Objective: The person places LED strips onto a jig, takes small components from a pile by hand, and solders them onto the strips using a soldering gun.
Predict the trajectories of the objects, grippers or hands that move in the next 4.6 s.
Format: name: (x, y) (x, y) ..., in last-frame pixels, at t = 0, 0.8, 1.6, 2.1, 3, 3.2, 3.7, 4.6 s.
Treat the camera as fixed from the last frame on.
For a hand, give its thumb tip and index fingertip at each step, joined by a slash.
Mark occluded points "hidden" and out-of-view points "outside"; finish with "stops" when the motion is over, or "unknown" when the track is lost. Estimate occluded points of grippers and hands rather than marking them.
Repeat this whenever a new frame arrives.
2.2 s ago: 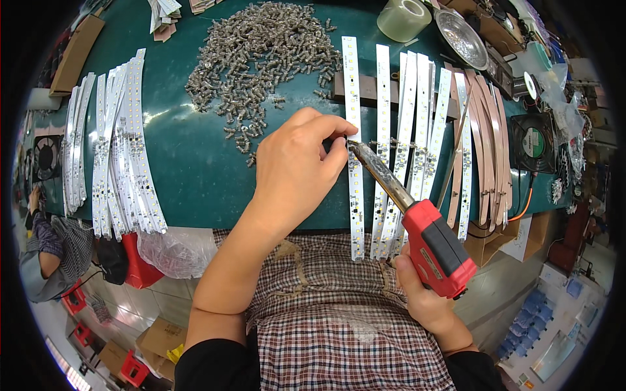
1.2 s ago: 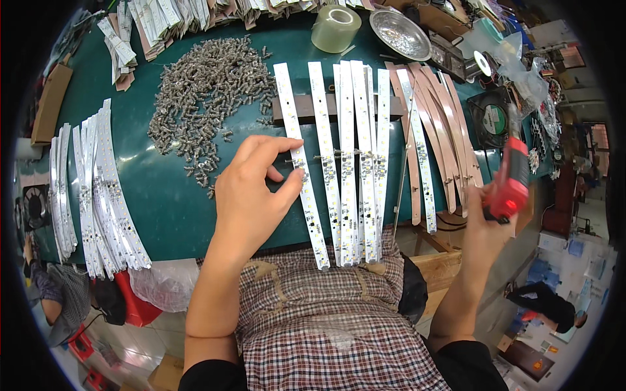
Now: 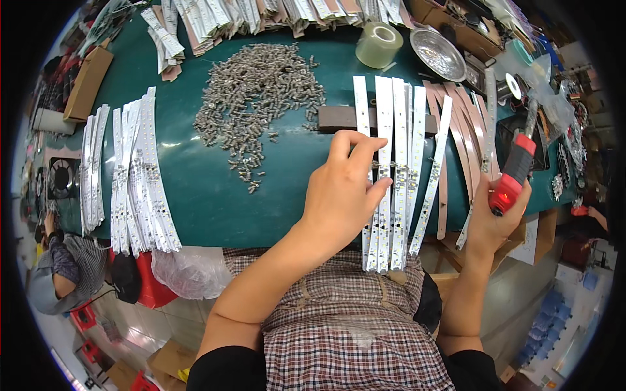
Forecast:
red soldering gun: (518, 158) (532, 207) (493, 193) (480, 173) (475, 174) (475, 184) (473, 195) (475, 179)
white LED strip: (487, 161) (480, 193) (422, 188) (392, 171) (393, 175) (392, 177) (392, 185) (395, 182)
left hand: (380, 179)/(380, 147) (299, 119)/(294, 115) (324, 139)/(326, 131) (374, 180)/(381, 180) (379, 182)/(385, 190) (381, 183)/(381, 189) (382, 184)/(371, 187) (384, 184)/(387, 183)
right hand: (485, 179)/(510, 171) (474, 229)/(506, 211) (434, 231)/(445, 229) (400, 224)/(436, 189) (396, 228)/(430, 191) (394, 232)/(424, 199) (396, 227)/(425, 204) (402, 222)/(432, 192)

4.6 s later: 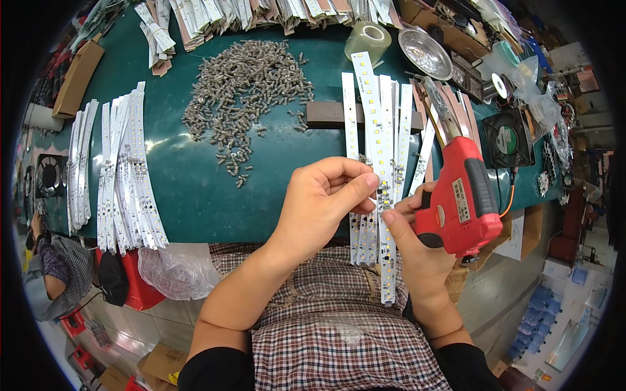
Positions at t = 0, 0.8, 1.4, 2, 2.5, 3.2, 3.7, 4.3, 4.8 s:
red soldering gun: (462, 171) (446, 235) (402, 225) (399, 224) (398, 224) (401, 223) (525, 225) (436, 135) (448, 133)
white LED strip: (381, 176) (327, 164) stops
small metal component: (378, 186) (323, 157) stops
left hand: (372, 177)/(374, 176) (311, 155)/(307, 139) (313, 157)/(322, 143) (314, 157)/(322, 143) (314, 156)/(322, 144) (315, 158)/(322, 144) (311, 158)/(322, 145) (320, 172)/(326, 140) (333, 179)/(327, 135)
right hand: (389, 214)/(419, 185) (403, 271)/(411, 255) (379, 258)/(384, 254) (377, 257)/(381, 253) (373, 261)/(379, 242) (377, 255)/(383, 250) (483, 238)/(490, 225) (419, 167)/(449, 150) (426, 165)/(455, 150)

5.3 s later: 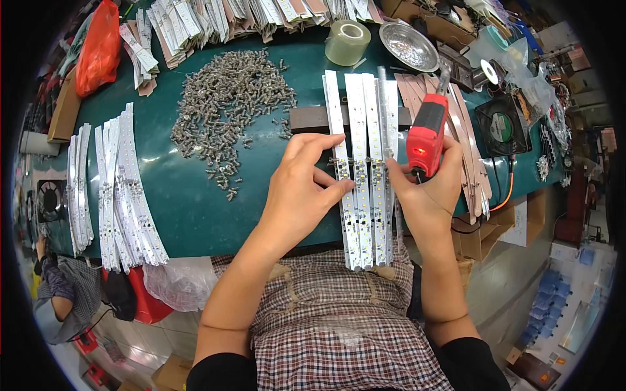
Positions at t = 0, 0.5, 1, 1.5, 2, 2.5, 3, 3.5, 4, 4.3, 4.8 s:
red soldering gun: (430, 122) (434, 114) (484, 121) (448, 119) (535, 153) (465, 143) (457, 146) (451, 157) (485, 205) (446, 240) (399, 230)
white LED strip: hidden hidden (438, 146) (451, 149) (470, 155) (382, 172) (379, 173) (372, 175) (305, 174) stops
small metal component: hidden hidden hidden hidden (350, 177) (380, 194) (376, 196) (370, 195) (302, 166) stops
left hand: (345, 185)/(343, 141) (339, 185)/(335, 142) (243, 148)/(239, 141) (243, 143)/(237, 135) (341, 176)/(342, 169) (372, 193)/(365, 178) (367, 193)/(365, 179) (365, 191)/(365, 182) (294, 166)/(292, 157) (290, 166)/(285, 146) (293, 168)/(301, 150)
right hand: (394, 164)/(429, 140) (422, 153)/(447, 129) (458, 151)/(480, 135) (440, 150)/(463, 129) (470, 186)/(506, 161) (400, 209)/(424, 169) (393, 212)/(419, 173) (378, 227)/(404, 182) (426, 250)/(444, 217) (402, 278)/(407, 261) (371, 272)/(374, 256)

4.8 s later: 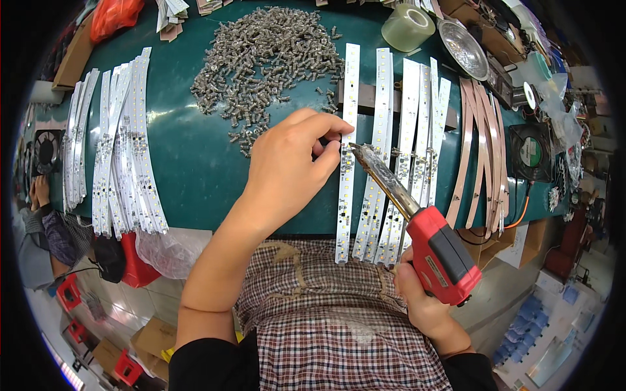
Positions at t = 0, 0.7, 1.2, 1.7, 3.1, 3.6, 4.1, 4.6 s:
red soldering gun: (428, 233) (421, 229) (426, 229) (465, 242) (520, 156) (572, 230) (550, 232) (491, 196)
white LED strip: (348, 153) (348, 153) (348, 153) (348, 153) (361, 156) stops
white LED strip: hidden hidden hidden hidden (497, 165) (535, 204) (497, 210) (416, 179)
left hand: (331, 146)/(344, 128) (333, 145)/(345, 127) (332, 144)/(344, 129) (333, 144)/(347, 128) (359, 168)/(362, 124) (303, 104)/(304, 94) (312, 97)/(306, 89) (393, 178)/(392, 174)
right hand: (393, 271)/(398, 255) (388, 267)/(393, 249) (394, 264)/(398, 260) (418, 272)/(420, 262) (500, 178)/(519, 167) (526, 238)/(550, 226) (489, 251)/(523, 230) (409, 244)/(443, 215)

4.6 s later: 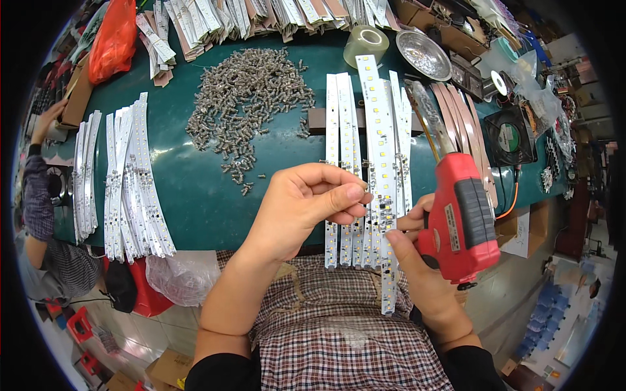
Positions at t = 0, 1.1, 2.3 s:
red soldering gun: (457, 186) (449, 191) (484, 213)
white LED strip: (382, 184) (377, 189) (329, 165)
left hand: (357, 185)/(359, 182) (361, 189)/(364, 192) (320, 162)/(318, 163)
right hand: (386, 243)/(412, 212) (382, 241)/(406, 214) (428, 245)/(440, 221)

